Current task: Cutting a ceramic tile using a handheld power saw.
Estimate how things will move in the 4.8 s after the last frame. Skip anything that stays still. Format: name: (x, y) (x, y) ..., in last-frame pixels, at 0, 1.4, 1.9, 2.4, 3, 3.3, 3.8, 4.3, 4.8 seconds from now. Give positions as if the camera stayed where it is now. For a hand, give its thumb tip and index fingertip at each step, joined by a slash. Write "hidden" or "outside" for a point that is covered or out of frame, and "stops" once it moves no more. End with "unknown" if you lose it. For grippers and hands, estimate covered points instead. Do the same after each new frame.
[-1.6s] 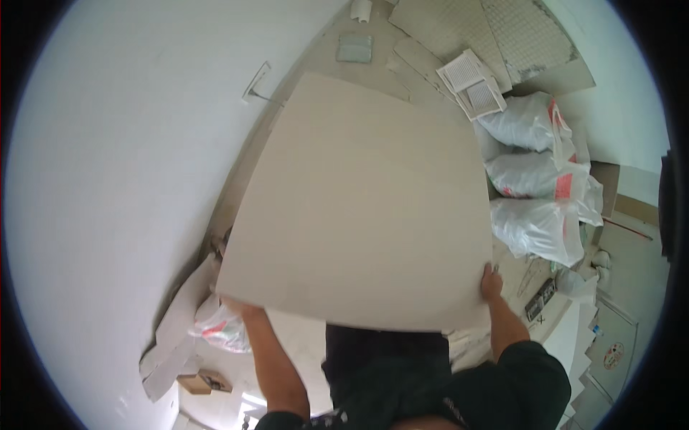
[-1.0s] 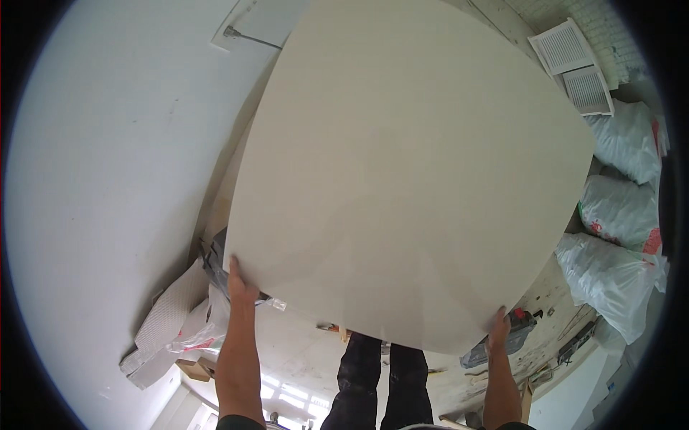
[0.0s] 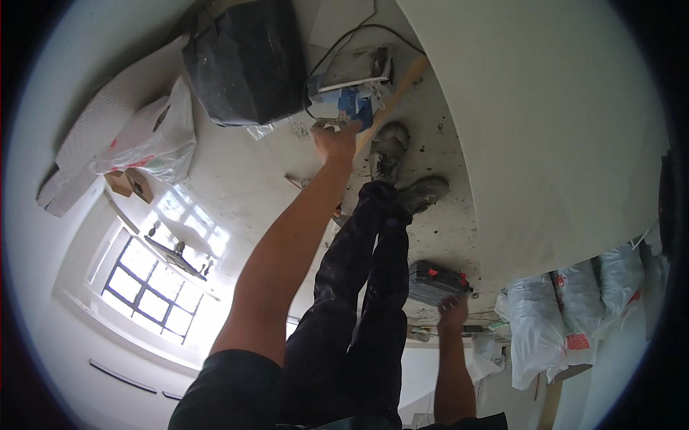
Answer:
large beige ceramic tile: (544, 134) (544, 134) (544, 134) (544, 134) (532, 105) (538, 72) (524, 55) (595, 130) (595, 130)
blue handheld power saw: (351, 91) (391, 307) (471, 341) (501, 364) (540, 343) (540, 341) (558, 333) (589, 302) (618, 269)
dark power cord: (342, 38) (421, 143) (308, 126) (122, 225) (402, 85) stops
left hand: (361, 122)/(333, 124) (345, 202)/(396, 213) outside unknown
right hand: (472, 291)/(458, 291) (413, 397)/(402, 379) outside/(479, 429) (512, 422)/(513, 410) (549, 380)/(549, 374) (548, 377)/(547, 372) (575, 373)/(572, 365) (599, 334)/(596, 328) (628, 296)/(624, 293)

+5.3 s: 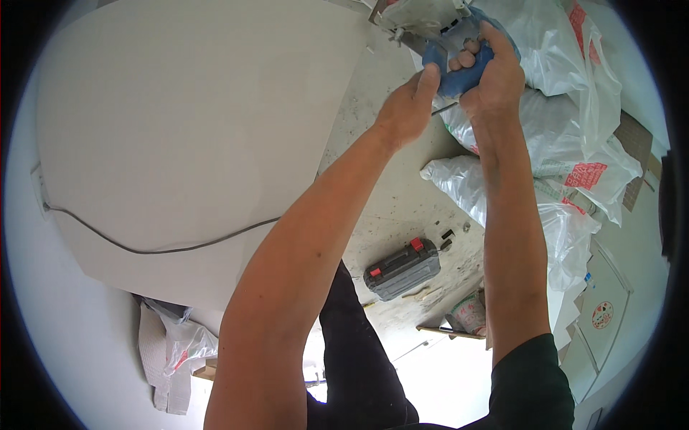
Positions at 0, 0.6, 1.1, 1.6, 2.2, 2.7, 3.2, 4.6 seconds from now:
blue handheld power saw: (447, 38) (436, 24) (431, 20) (435, 19) (436, 22) stops
left hand: (436, 71)/(422, 75) (427, 54)/(449, 70) (432, 53)/(452, 77) (435, 57)/(452, 84) (438, 60)/(452, 89) stops

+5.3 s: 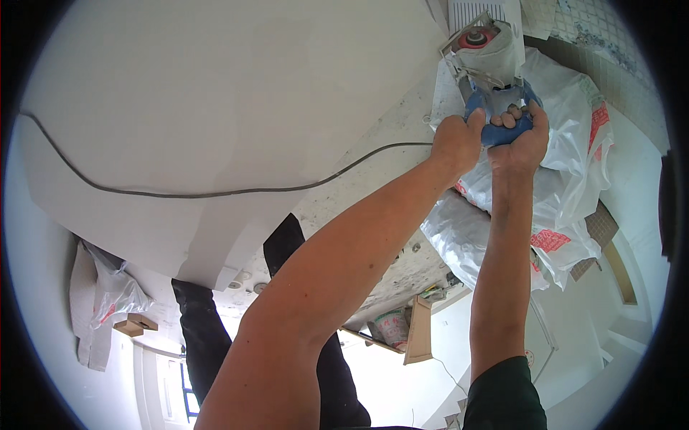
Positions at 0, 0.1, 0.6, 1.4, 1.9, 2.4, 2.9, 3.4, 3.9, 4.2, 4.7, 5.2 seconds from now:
left hand: (475, 110)/(471, 137) (475, 110)/(470, 137) (474, 112)/(470, 139) (472, 116)/(468, 141) (472, 117)/(467, 143) (470, 118)/(466, 143) (468, 120)/(466, 144) (466, 122)/(465, 150) (476, 360)/(469, 359) outside unknown
right hand: (530, 103)/(525, 111) (530, 103)/(524, 111) (529, 106)/(524, 114) (527, 112)/(521, 117) (527, 113)/(519, 115) (526, 115)/(518, 114) (524, 117)/(516, 116) (523, 118)/(515, 119) stops

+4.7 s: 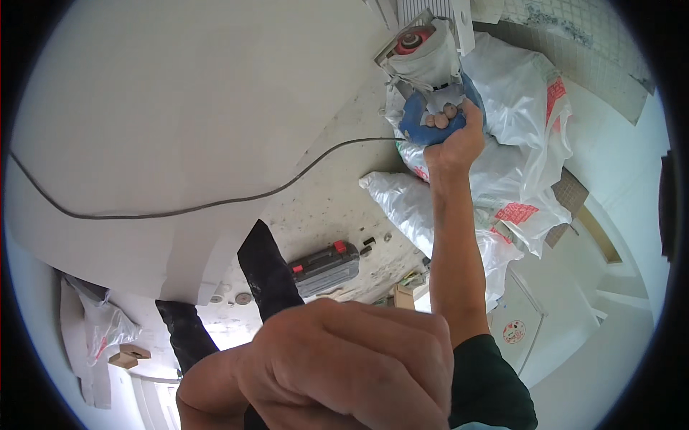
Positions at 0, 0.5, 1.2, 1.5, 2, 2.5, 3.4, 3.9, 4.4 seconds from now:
left hand: outside (390, 195)/(393, 161) (422, 113)/(419, 121) (418, 118)/(415, 125) (417, 119)/(414, 125) (417, 121)/(414, 128) stops

